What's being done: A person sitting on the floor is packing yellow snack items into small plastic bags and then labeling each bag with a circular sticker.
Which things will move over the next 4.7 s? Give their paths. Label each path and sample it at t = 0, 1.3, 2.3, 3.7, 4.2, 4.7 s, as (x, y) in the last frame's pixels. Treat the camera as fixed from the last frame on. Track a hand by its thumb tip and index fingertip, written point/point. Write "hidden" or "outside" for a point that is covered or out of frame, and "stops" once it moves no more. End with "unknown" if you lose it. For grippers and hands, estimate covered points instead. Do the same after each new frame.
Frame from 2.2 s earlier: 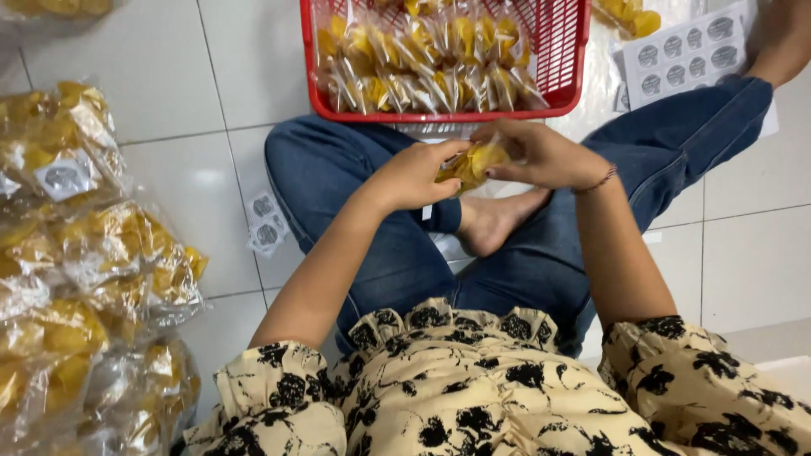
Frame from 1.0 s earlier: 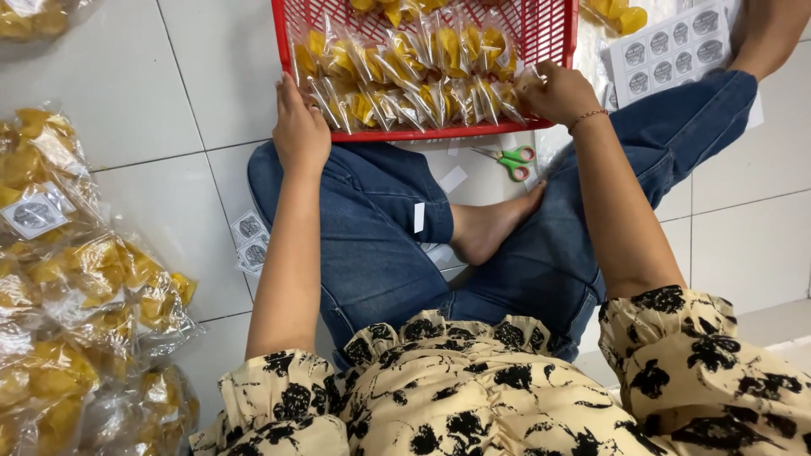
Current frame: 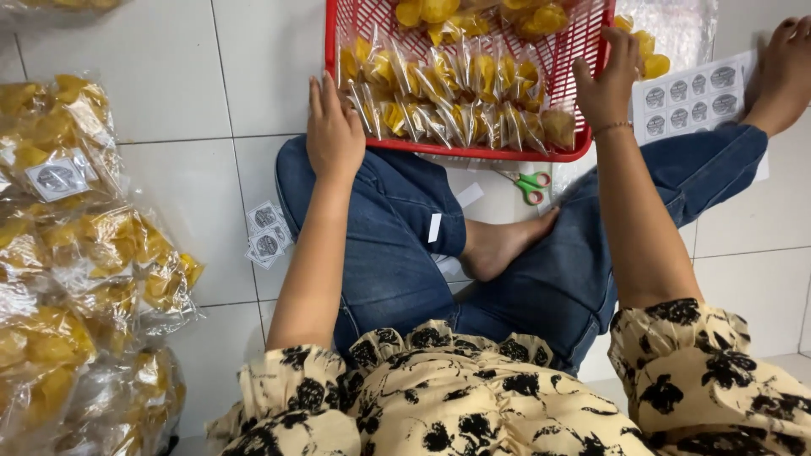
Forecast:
red plastic basket: (469, 53) (445, 98) stops
small clear bag of yellow chips: hidden (430, 133) (401, 207) (422, 270) (421, 279) (439, 239)
left hand: (347, 113)/(325, 74) (424, 155)/(375, 108) (377, 229)/(354, 200) (391, 300)/(406, 272) (372, 294)/(390, 283) (297, 228)/(297, 214)
right hand: (582, 61)/(600, 32) (495, 143)/(475, 119) (529, 167)/(538, 132) (503, 297)/(492, 297) (511, 305)/(487, 293) (517, 236)/(490, 217)

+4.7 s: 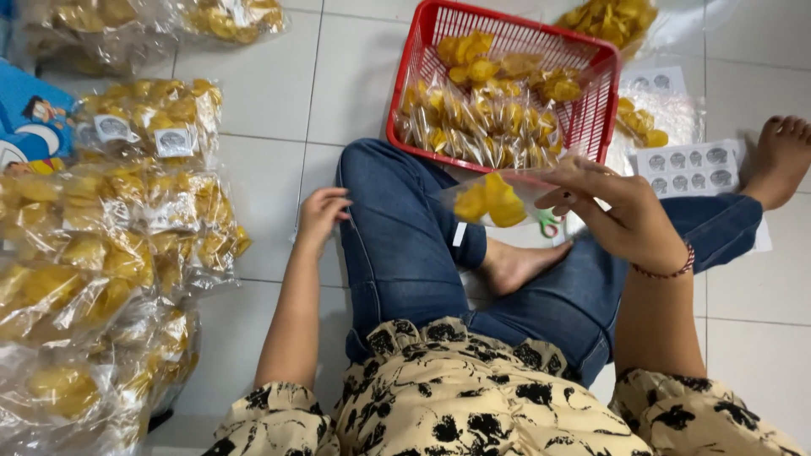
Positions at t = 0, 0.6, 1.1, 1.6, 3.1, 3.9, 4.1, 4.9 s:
small clear bag of yellow chips: (494, 199) (527, 225) (529, 201) (515, 207) (448, 186) (454, 182) (455, 175) (465, 170)
white label with round logo: hidden hidden hidden (325, 171) (499, 161) (476, 179) (489, 175) (491, 177)
left hand: (342, 202)/(344, 191) (323, 245)/(313, 234) (309, 242)/(314, 236) (340, 192)/(354, 184) (437, 200)/(428, 146) (431, 185)/(438, 138) (433, 180)/(429, 124) (411, 175)/(409, 149)
right hand: (570, 206)/(550, 177) (583, 193)/(572, 161) (611, 189)/(608, 198) (560, 195)/(562, 197) (505, 172)/(519, 157) (482, 194)/(481, 183) (496, 176)/(492, 162) (521, 174)/(521, 161)

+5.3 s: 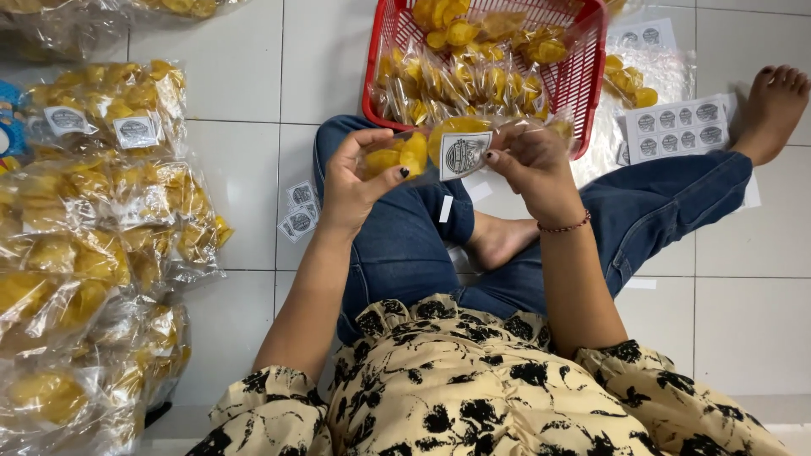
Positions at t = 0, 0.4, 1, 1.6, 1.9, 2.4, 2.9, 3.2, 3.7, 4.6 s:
small clear bag of yellow chips: (444, 148) (441, 153) (433, 154) (426, 156) (427, 154) (431, 158) (443, 179) (464, 242) (462, 185) (467, 215)
white label with round logo: (464, 153) (459, 153) (448, 155) (440, 159) (435, 162) (433, 163) (418, 179) (447, 226) (452, 212) (461, 187)
left hand: (412, 171)/(392, 134) (417, 177)/(398, 137) (420, 172)/(404, 141) (412, 172)/(394, 135) (411, 171)/(396, 132) (404, 163)/(397, 133) (377, 163)/(389, 151) (423, 181)/(456, 191) (406, 218)/(427, 150) (442, 159)/(461, 163)
right hand: (490, 155)/(494, 146) (481, 154)/(483, 140) (471, 162)/(474, 143) (458, 156)/(461, 139) (466, 156)/(460, 142) (472, 160)/(473, 136) (546, 150)/(554, 109) (494, 234)/(483, 220) (491, 173)/(487, 162) (502, 167)/(496, 170)

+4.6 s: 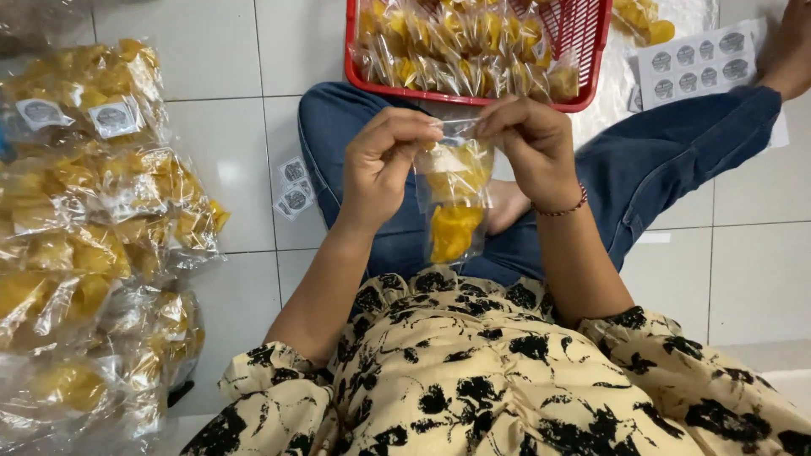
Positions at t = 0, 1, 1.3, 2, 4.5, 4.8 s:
red plastic basket: (479, 13) (479, 13) (479, 13) outside outside outside
small clear bag of yellow chips: (454, 190) (499, 102) outside outside outside outside
left hand: (421, 131)/(442, 134) (472, 144)/(491, 106) (449, 83)/(462, 43) (350, 33)/outside (344, 39)/(325, 7) (363, 46)/outside
right hand: (492, 133)/(484, 137) (519, 141)/(503, 100) (616, 36)/(617, 14) outside unknown

